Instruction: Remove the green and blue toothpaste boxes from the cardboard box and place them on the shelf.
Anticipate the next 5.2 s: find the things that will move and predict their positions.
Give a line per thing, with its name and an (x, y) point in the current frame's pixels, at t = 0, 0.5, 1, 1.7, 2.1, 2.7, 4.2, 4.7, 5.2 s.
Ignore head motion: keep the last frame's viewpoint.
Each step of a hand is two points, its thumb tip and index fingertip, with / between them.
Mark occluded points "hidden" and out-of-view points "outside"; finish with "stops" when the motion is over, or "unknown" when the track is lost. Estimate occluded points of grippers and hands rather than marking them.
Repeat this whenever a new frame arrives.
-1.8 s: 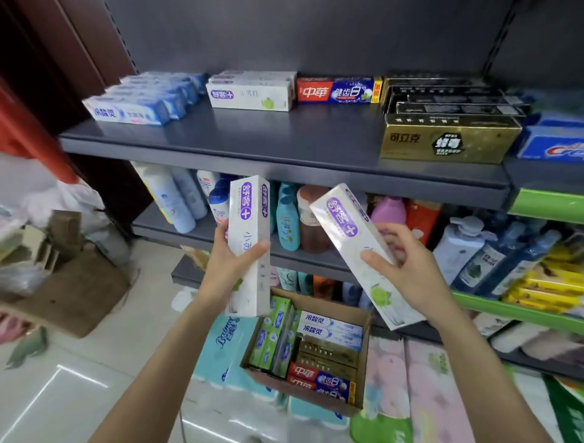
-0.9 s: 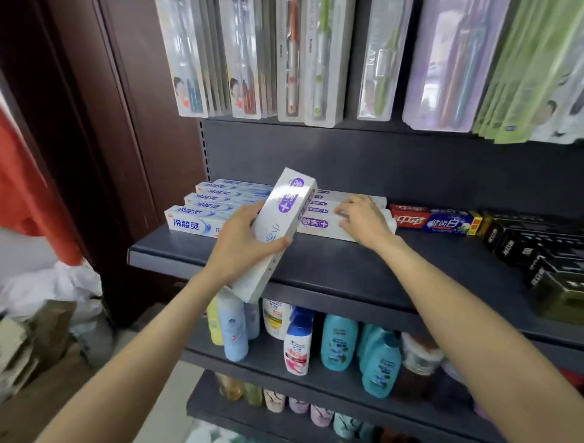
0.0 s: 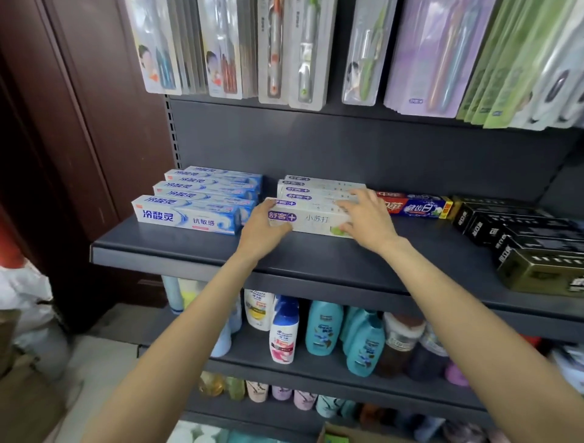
left hand: (290, 223)/(275, 198) (365, 290)/(371, 279) outside outside outside outside outside outside outside
right hand: (339, 223)/(340, 199) (394, 321)/(384, 309) outside outside/(341, 439) outside outside outside outside outside

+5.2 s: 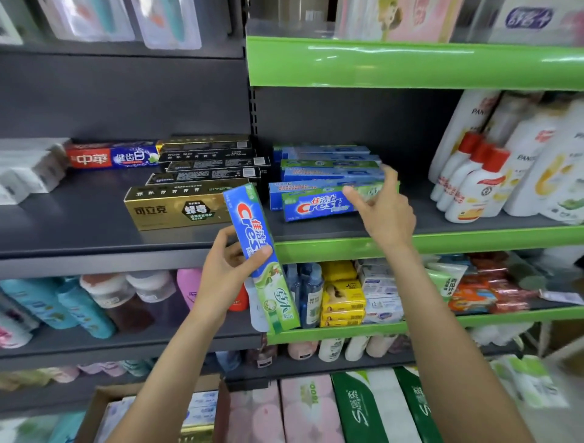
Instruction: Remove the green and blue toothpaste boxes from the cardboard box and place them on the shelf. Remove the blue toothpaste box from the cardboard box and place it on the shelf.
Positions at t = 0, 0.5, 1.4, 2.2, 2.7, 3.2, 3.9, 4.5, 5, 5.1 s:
green and blue Crest toothpaste box: (262, 258) (268, 241) (358, 208) hidden hidden hidden hidden (76, 248) hidden hidden
green and blue Crest toothpaste box: (338, 198) (330, 188) (330, 188) (330, 188) (330, 188) (330, 188) (330, 188) (330, 188) hidden hidden
blue and white toothpaste box: (203, 400) (203, 400) (203, 400) (203, 400) (203, 400) (197, 402) (117, 413) (82, 337) outside outside
blue and white toothpaste box: (201, 416) (201, 416) (201, 416) (201, 416) (201, 416) (193, 422) outside outside outside outside
left hand: (268, 248)/(253, 230) (269, 228)/(254, 219) (270, 241)/(271, 230) outside/(97, 418) outside/(124, 416) (133, 441)/(123, 405) (54, 409)/(54, 399) outside outside outside
right hand: (345, 187)/(381, 165) (310, 213)/(317, 190) (349, 221)/(345, 212) (154, 437)/(154, 415) (175, 434)/(178, 391) (177, 440)/(177, 398) outside/(75, 395) outside outside outside

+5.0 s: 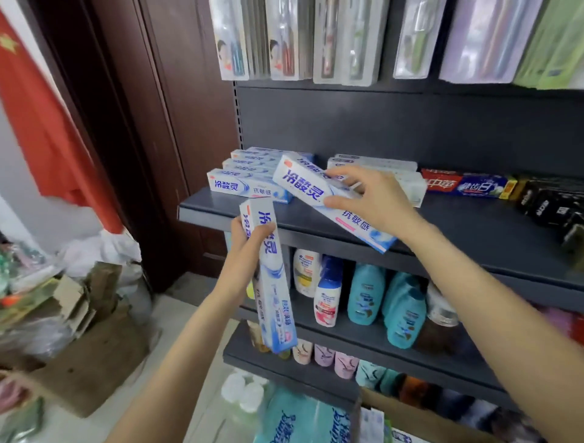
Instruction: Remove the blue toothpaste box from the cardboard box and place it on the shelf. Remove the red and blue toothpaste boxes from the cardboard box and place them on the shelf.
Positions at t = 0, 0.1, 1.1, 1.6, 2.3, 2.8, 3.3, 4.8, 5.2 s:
blue and white toothpaste box: (334, 201) (289, 194) (258, 187) stops
blue and white toothpaste box: (270, 274) (241, 260) (238, 191) (236, 200) stops
red and blue toothpaste box: outside outside outside outside outside outside outside (465, 439) (430, 385)
left hand: (272, 221)/(263, 213) (244, 209)/(236, 205) (202, 176)/(195, 170) (206, 183)/(204, 179) (375, 380)/(383, 376) outside outside outside (444, 418)/(402, 376)
right hand: (321, 199)/(323, 172) (274, 190)/(275, 165) (260, 211)/(275, 185) (272, 204)/(270, 193) outside outside outside outside/(510, 422) outside/(567, 419)

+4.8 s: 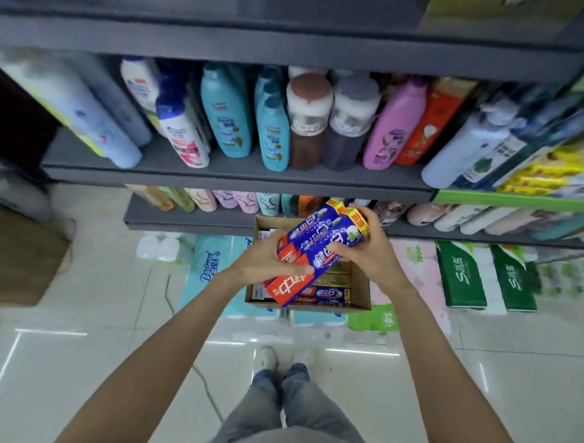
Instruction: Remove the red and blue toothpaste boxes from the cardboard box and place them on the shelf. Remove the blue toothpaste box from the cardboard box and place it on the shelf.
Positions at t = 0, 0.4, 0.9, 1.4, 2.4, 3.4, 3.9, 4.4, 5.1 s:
red and blue toothpaste box: (308, 232) (258, 194) (218, 14) outside outside hidden hidden hidden hidden
red and blue toothpaste box: (318, 258) (339, 249) outside outside outside stops
blue and white toothpaste box: (262, 265) (262, 265) (262, 265) (262, 265) (262, 265) (262, 265) (262, 265) (274, 263) (283, 257)
blue and white toothpaste box: (274, 264) (274, 264) (274, 264) (274, 264) (274, 264) (274, 264) (274, 264) (288, 265) (295, 258)
left hand: (313, 269)/(296, 242) (267, 220)/(241, 194) (214, 61)/(184, 12) outside outside (277, 236)/(281, 227) (257, 262)/(254, 244) (256, 261)/(253, 243) (266, 244)/(260, 228)
right hand: (325, 244)/(345, 209) (354, 227)/(367, 190) outside outside outside (318, 251)/(312, 239) (256, 262)/(268, 239) (270, 261)/(281, 231) (282, 264)/(292, 241)

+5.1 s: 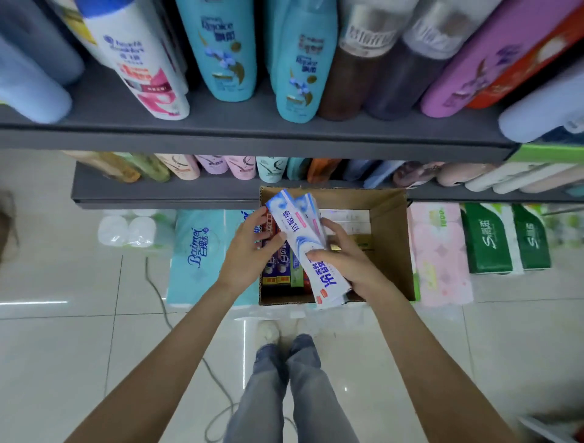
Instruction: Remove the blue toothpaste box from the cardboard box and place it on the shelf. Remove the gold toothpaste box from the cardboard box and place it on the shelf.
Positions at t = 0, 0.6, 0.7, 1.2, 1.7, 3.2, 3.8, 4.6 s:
blue and white toothpaste box: (308, 247) (401, 235) (438, 233) (583, 224) hidden hidden hidden hidden
blue and white toothpaste box: (321, 245) (391, 256) (418, 256) (555, 214) outside hidden hidden hidden
left hand: (285, 231)/(273, 207) (412, 240)/(394, 174) (443, 242)/(431, 162) outside/(578, 68) unknown
right hand: (306, 256)/(315, 222) (457, 201)/(462, 153) (502, 169)/(545, 97) outside unknown

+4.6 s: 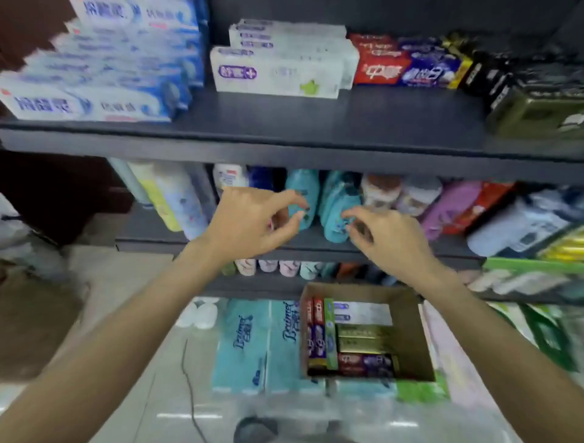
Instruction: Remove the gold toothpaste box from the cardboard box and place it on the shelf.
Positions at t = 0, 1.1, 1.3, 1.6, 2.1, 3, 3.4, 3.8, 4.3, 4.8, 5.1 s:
gold toothpaste box: hidden (363, 329) (363, 327) (379, 305) (413, 291) outside (577, 112) (582, 120) stops
gold toothpaste box: hidden (366, 342) (366, 340) (374, 314) (391, 297) (547, 196) (550, 173) (571, 127) outside (539, 11) outside
left hand: (300, 209)/(304, 205) (339, 345)/(322, 311) (342, 343)/(324, 311) (363, 312)/(337, 301) (402, 290)/(387, 278) (566, 199)/(525, 160) (564, 158)/(512, 142) outside/(523, 104) (571, 127)/(570, 83) (542, 124)/(553, 85) (569, 116)/(561, 83)
right hand: (349, 226)/(342, 215) (372, 350)/(361, 320) (369, 355)/(360, 317) (380, 336)/(384, 298) (415, 311)/(419, 280) outside outside outside outside (566, 10)/outside (578, 35)/(569, 7)

